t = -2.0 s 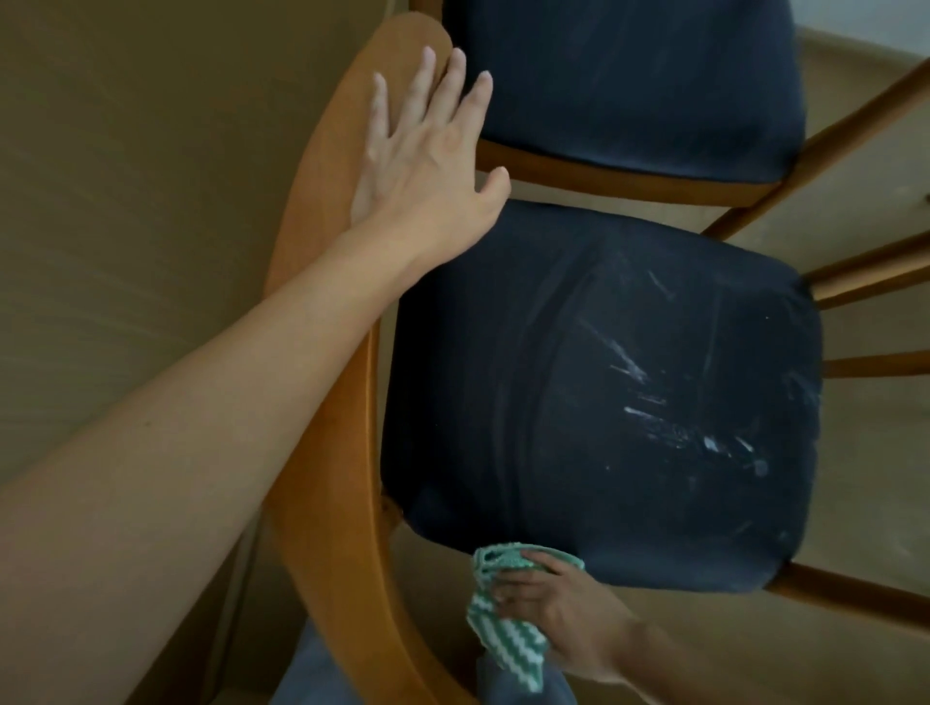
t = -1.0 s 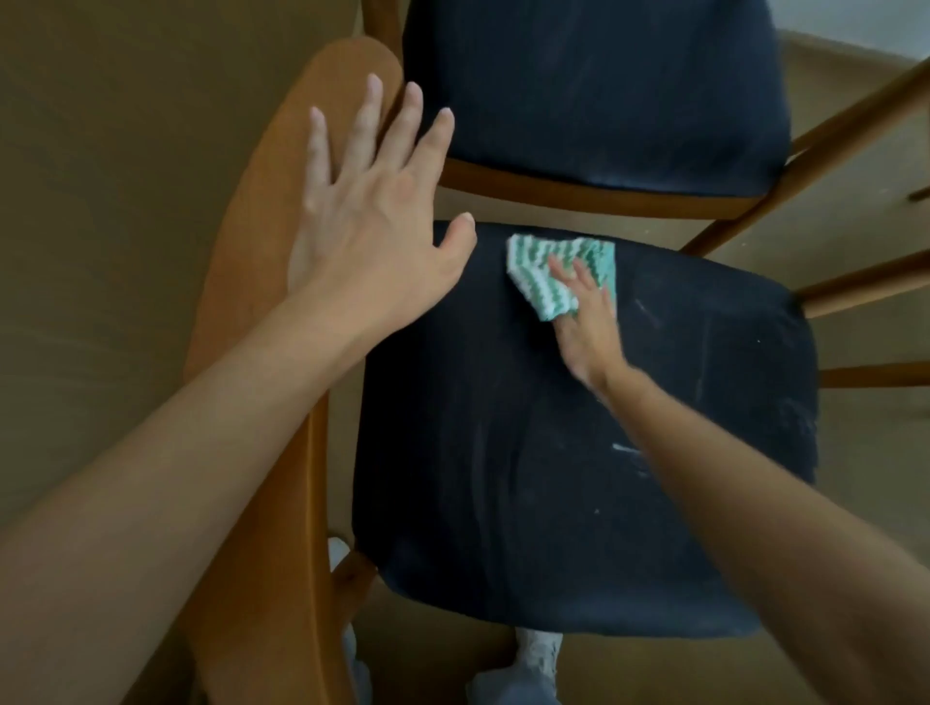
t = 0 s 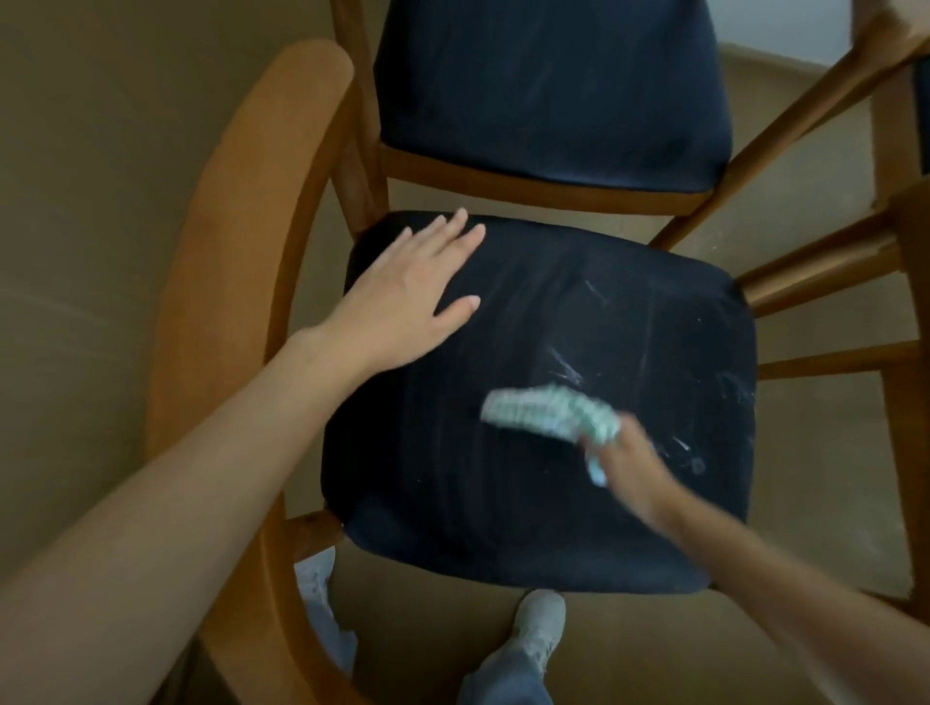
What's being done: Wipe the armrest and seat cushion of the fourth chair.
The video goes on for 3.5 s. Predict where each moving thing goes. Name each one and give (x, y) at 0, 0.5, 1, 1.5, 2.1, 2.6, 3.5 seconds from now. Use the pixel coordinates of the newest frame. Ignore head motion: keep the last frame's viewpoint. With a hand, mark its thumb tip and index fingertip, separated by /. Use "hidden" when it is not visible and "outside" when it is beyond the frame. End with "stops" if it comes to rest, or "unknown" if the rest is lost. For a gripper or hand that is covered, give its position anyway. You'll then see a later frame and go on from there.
green and white striped cloth: (559, 417) (581, 233) (450, 433) (497, 605) (502, 234) (419, 527) (374, 454)
left hand: (475, 291)/(481, 212) (469, 268)/(455, 186) (462, 261)/(444, 187) (452, 251)/(432, 175) (347, 196)/(329, 93) (349, 195)/(325, 87) (341, 190)/(320, 84)
right hand: (570, 419)/(558, 441) (561, 239)/(572, 212) (453, 480)/(414, 436) (530, 656)/(492, 634) (481, 251)/(482, 213) (433, 578)/(380, 546) (357, 498)/(324, 463)

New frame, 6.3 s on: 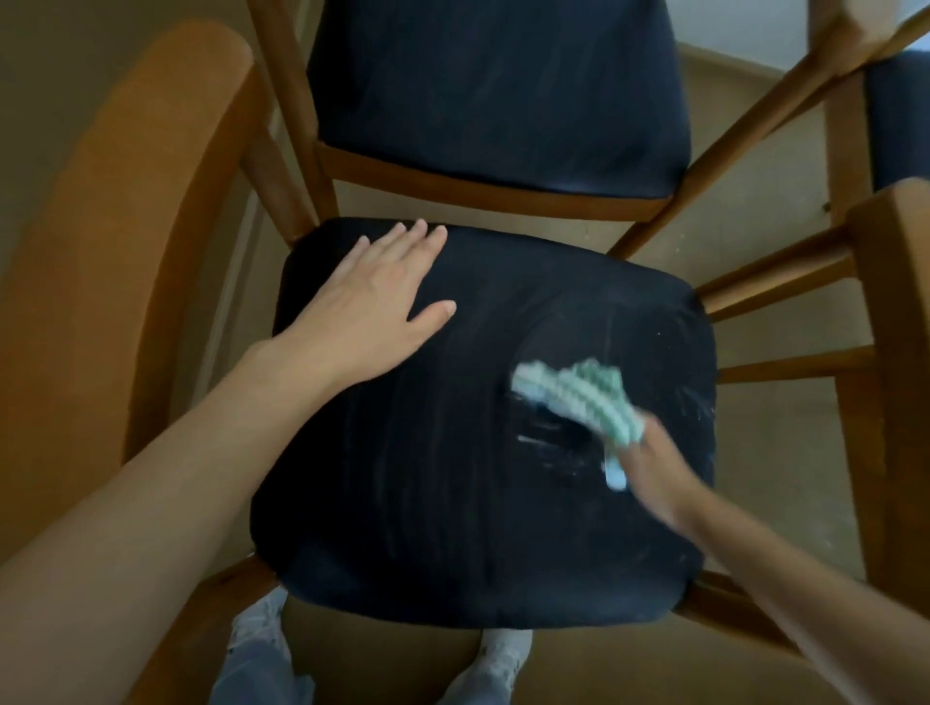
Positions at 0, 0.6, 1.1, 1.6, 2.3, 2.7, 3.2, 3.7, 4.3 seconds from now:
green and white striped cloth: (584, 404) (563, 302) (524, 619) (611, 427) (565, 351) (517, 597) (604, 478) (633, 276) (523, 529)
left hand: (454, 295)/(442, 212) (485, 311)/(478, 235) (498, 359)/(491, 279) (498, 366)/(490, 286) (506, 344)/(490, 267) (496, 390)/(484, 319) (499, 373)/(488, 299) (511, 349)/(500, 265) (493, 371)/(487, 300)
right hand: (588, 435)/(571, 424) (543, 340)/(531, 283) (546, 662)/(486, 628) (626, 426)/(604, 421) (532, 381)/(534, 329) (552, 639)/(478, 590) (618, 463)/(597, 463) (606, 292)/(611, 255) (550, 583)/(490, 519)

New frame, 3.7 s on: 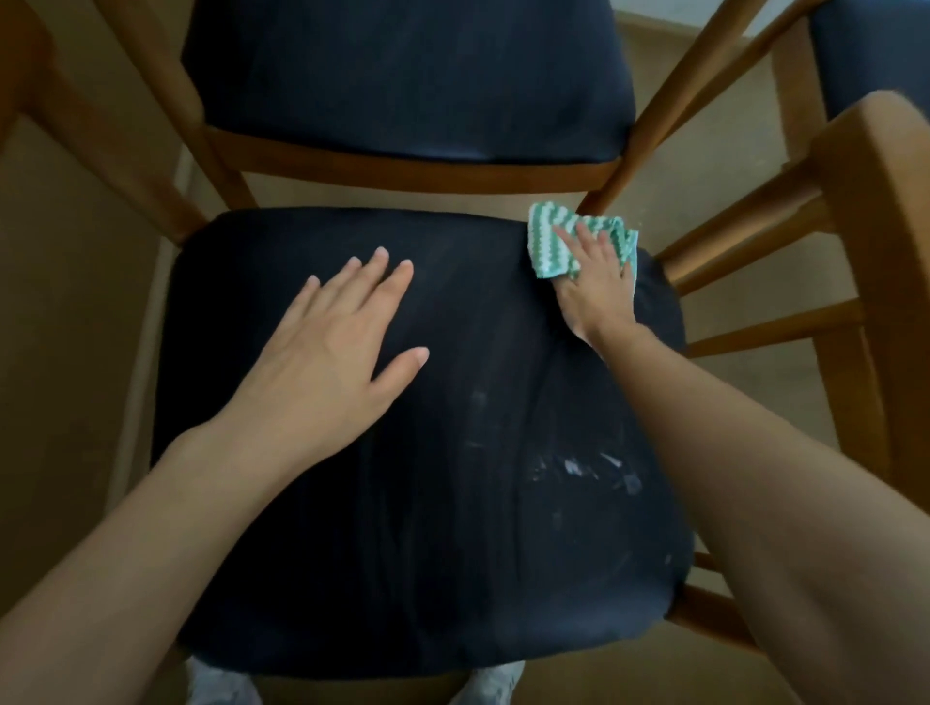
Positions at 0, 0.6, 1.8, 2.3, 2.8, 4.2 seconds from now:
green and white striped cloth: (581, 247) (476, 552) (606, 207) (571, 235) (555, 517) (524, 236)
left hand: (427, 341)/(406, 240) (414, 370)/(402, 286) (575, 221)/(569, 212) (583, 254)/(595, 214) (512, 626)/(587, 535) (529, 265)/(536, 219)
right hand: (554, 268)/(555, 226) (513, 614)/(435, 546) (838, 448)/(877, 335) (881, 443)/outside (867, 441)/outside (879, 444)/outside

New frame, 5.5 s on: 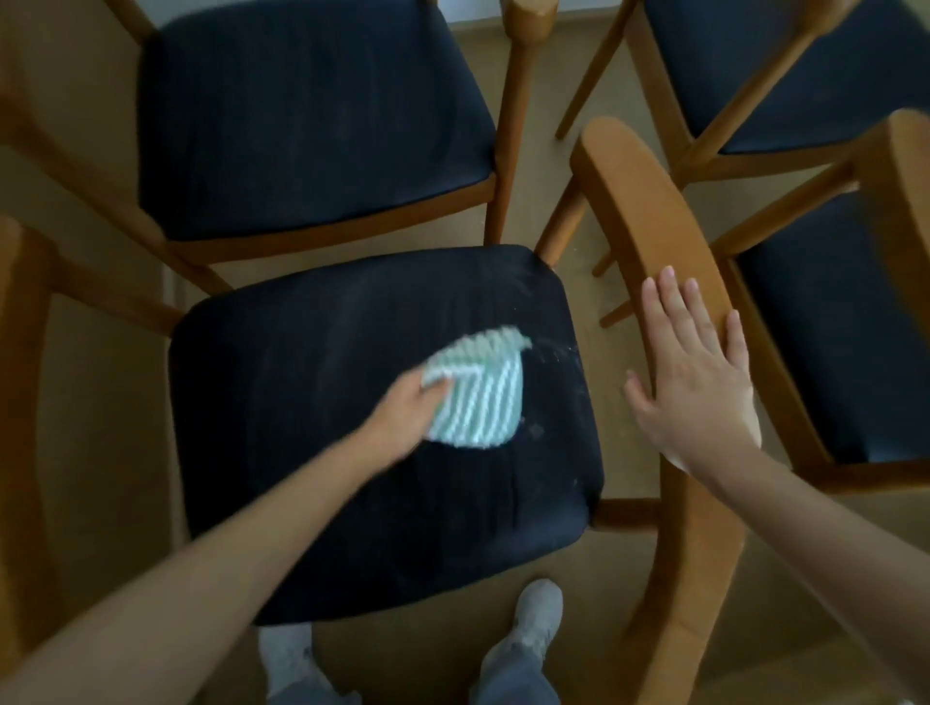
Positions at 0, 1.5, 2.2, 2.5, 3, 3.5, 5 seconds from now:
green and white striped cloth: (474, 390) (474, 553) (456, 360) (516, 219) (521, 384) (472, 628) (568, 446)
left hand: (448, 381)/(461, 357) (467, 585)/(478, 537) (448, 348)/(461, 360) (510, 236)/(497, 216) (525, 424)/(531, 386) (478, 643)/(501, 608) (571, 485)/(591, 448)

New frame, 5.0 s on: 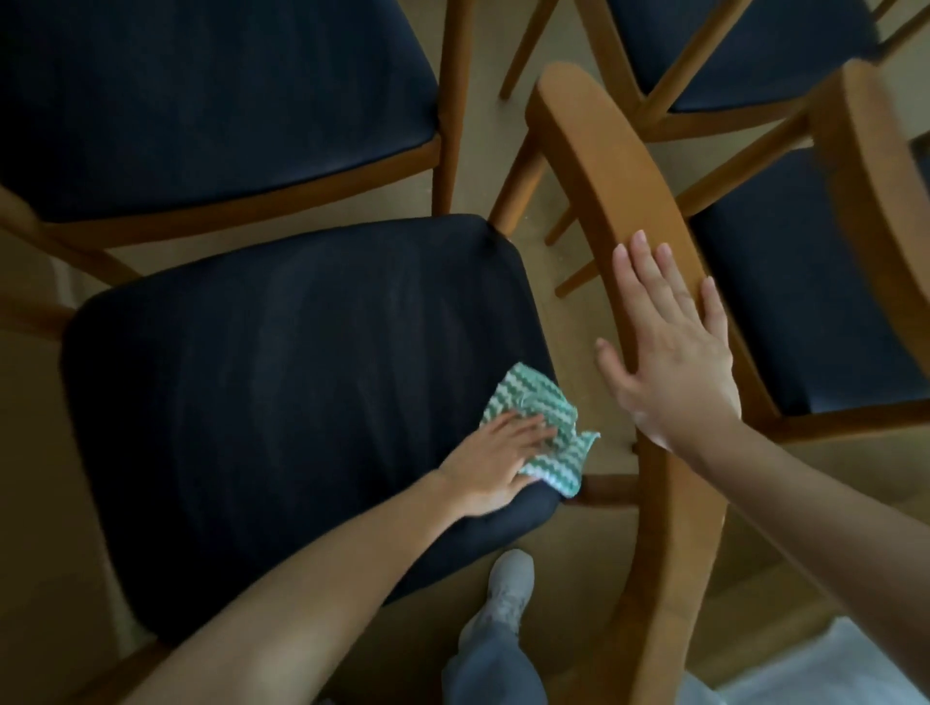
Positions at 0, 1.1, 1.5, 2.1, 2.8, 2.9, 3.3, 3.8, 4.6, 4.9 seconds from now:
green and white striped cloth: (538, 427) (501, 251) (458, 216) (538, 319) (527, 522) (508, 552) (521, 431) (438, 214) (501, 493) (479, 600)
left hand: (544, 468)/(562, 427) (494, 247)/(507, 260) (488, 235)/(470, 209) (557, 351)/(556, 322) (511, 583)/(529, 541) (501, 594)/(519, 551) (511, 392)/(504, 433) (445, 231)/(434, 206) (499, 555)/(511, 497) (491, 640)/(491, 605)

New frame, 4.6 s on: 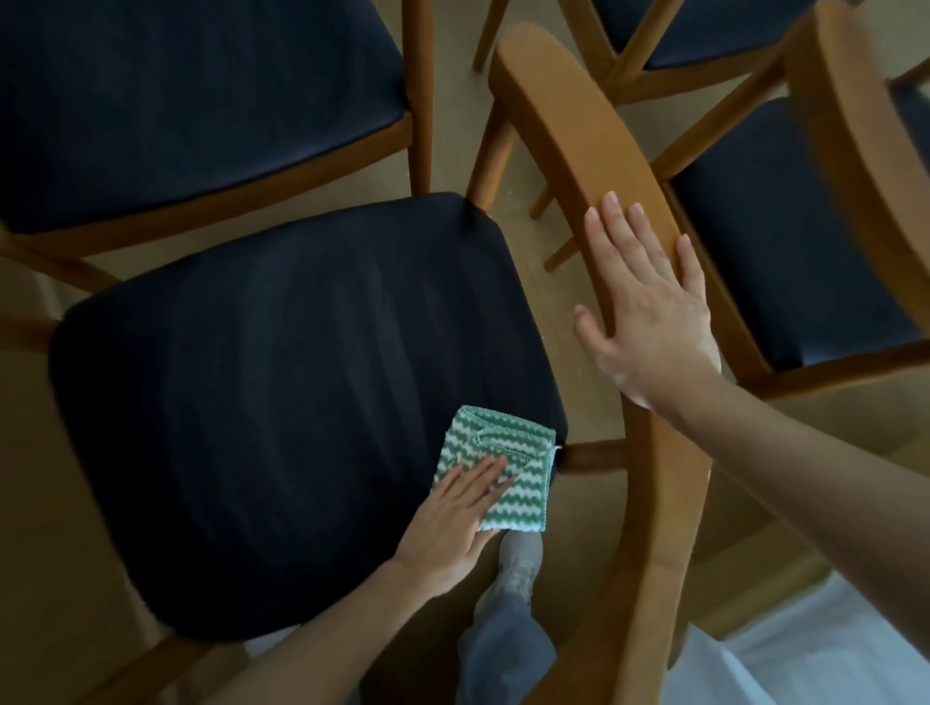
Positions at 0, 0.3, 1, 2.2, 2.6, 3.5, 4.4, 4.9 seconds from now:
green and white striped cloth: (497, 467) (482, 571) (403, 163) (491, 548) (382, 246) (401, 348) (450, 414) (289, 221)
left hand: (498, 526)/(507, 470) (495, 606)/(494, 575) (421, 179)/(411, 166) (497, 583)/(491, 549) (357, 228)/(376, 243) (420, 394)/(403, 342) (415, 407)/(437, 423) (307, 248)/(289, 215)

